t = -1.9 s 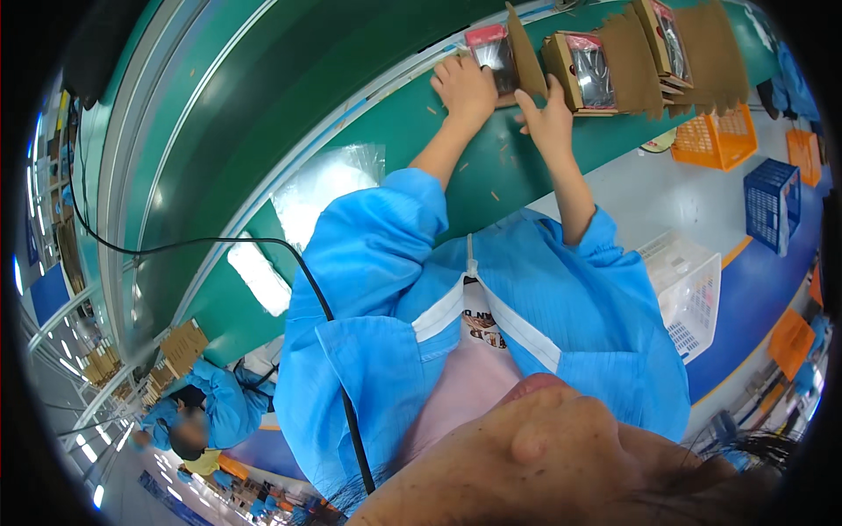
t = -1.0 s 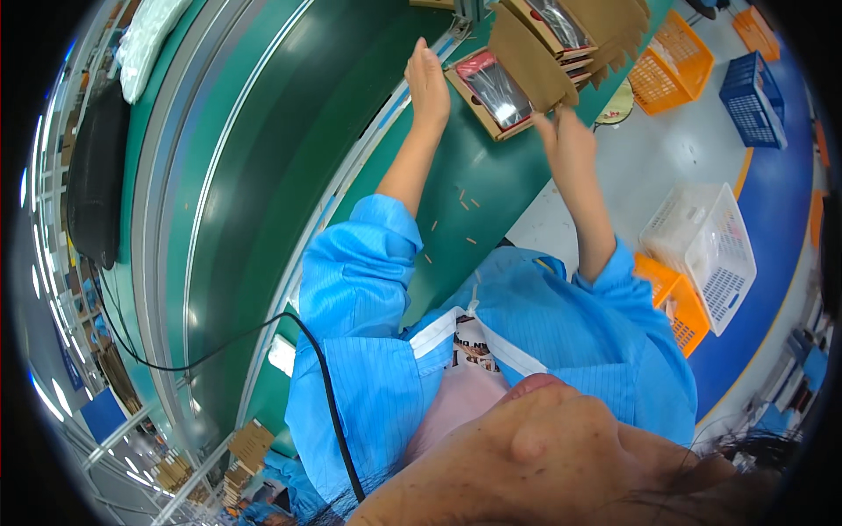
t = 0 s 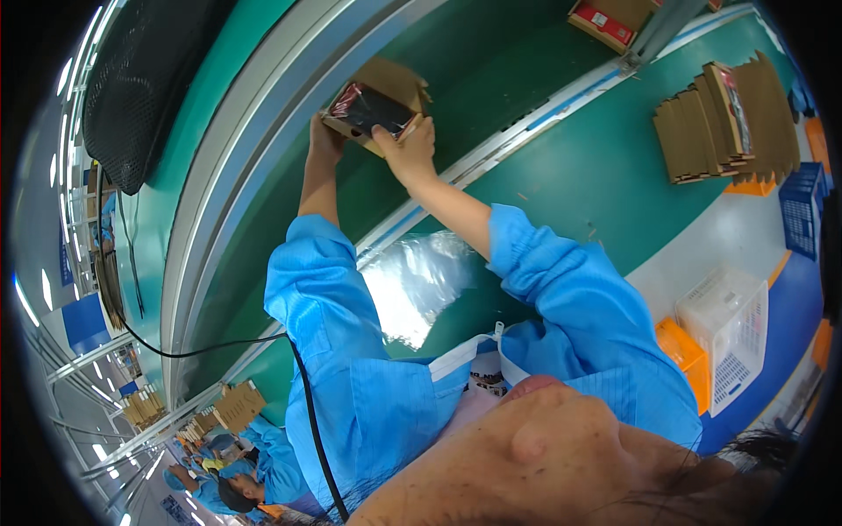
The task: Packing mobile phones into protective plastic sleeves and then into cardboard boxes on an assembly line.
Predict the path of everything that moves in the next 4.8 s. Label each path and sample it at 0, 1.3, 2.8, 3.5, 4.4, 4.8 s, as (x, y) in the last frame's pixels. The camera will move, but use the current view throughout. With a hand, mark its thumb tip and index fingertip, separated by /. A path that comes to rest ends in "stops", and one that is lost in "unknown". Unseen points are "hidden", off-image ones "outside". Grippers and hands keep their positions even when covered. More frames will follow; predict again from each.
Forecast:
short stack of packed phone boxes: (376, 110) (332, 165) stops
tall stack of packed phone boxes: (741, 118) (709, 125) (425, 75) stops
tall stack of packed phone boxes: (687, 135) (687, 135) (687, 135) (624, 95) (537, 24) (518, 33)
open cardboard phone box: (609, 21) (609, 21) (609, 21) (609, 21) (590, 39) (591, 40)
red mobile phone: (604, 22) (604, 22) (604, 22) (604, 22) (582, 50) (580, 51)
left hand: (327, 96)/(356, 92) (652, 82)/(656, 97) (684, 63)/(677, 76) (581, 53)/(609, 60) (564, 89)/(532, 64) outside
right hand: (380, 128)/(437, 118) (719, 177)/(697, 159) (756, 162)/(740, 152) (676, 129)/(655, 122) (609, 46)/(619, 47) (590, 44)/(597, 40)

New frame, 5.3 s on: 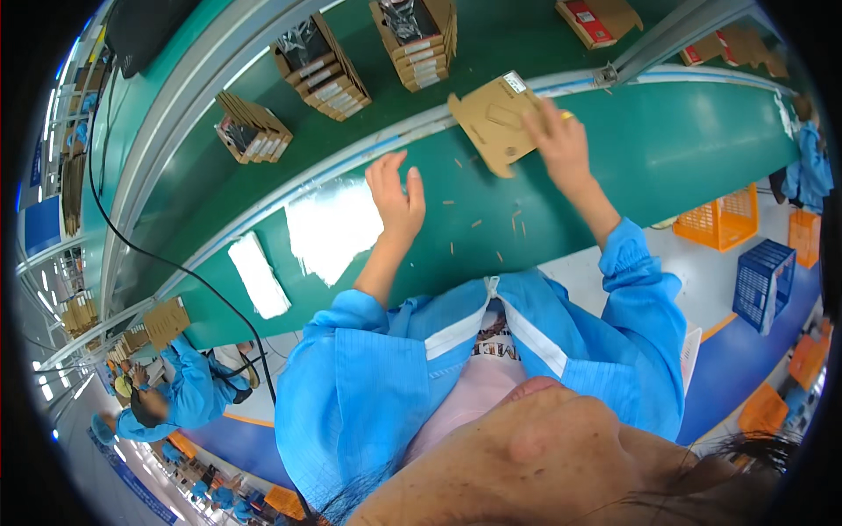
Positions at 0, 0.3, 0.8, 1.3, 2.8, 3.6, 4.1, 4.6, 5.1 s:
open cardboard phone box: (500, 121) (528, 121) (606, 164) (606, 164) (606, 164) (629, 163) (655, 149) stops
red mobile phone: (506, 104) (498, 144) (498, 144) (500, 159) (452, 195) (613, 153) (643, 146) stops
clear plastic sleeve: hidden (375, 199) (379, 197) (409, 190) (455, 200) (613, 156) (643, 147) stops
open cardboard phone box: (597, 20) (597, 20) (597, 20) (597, 20) (597, 20) (597, 20) (597, 20) (513, 21) (507, 146)
red mobile phone: (587, 22) (587, 22) (587, 22) (587, 22) (587, 22) (587, 22) (587, 22) (500, 31) (504, 80)
left hand: (415, 170)/(407, 153) (395, 199)/(388, 188) (404, 202)/(395, 200) (438, 201)/(437, 200) (440, 181)/(459, 181) (609, 162)/(597, 129) (549, 171)/(545, 145) (419, 200)/(410, 185) (426, 196)/(417, 181)
right hand: (548, 136)/(532, 112) (566, 150)/(558, 130) (520, 168)/(533, 150) (516, 153)/(517, 153) (478, 227)/(482, 191) (622, 186)/(636, 179) (655, 171)/(658, 179) (531, 37)/(550, 39) (546, 162)/(525, 143)

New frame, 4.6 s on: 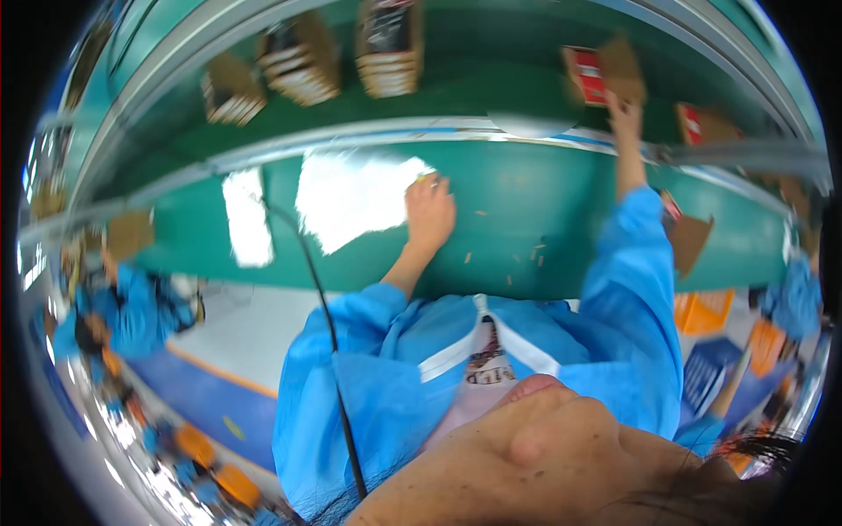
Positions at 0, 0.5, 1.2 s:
open cardboard phone box: (603, 74) (570, 189) (627, 205)
red mobile phone: (587, 76) (572, 123) (542, 197)
left hand: (448, 198)/(445, 180) (457, 197)/(454, 179) (429, 193)/(424, 190)
right hand: (608, 93)/(621, 101) (583, 213)/(574, 189) (582, 256)/(587, 270)

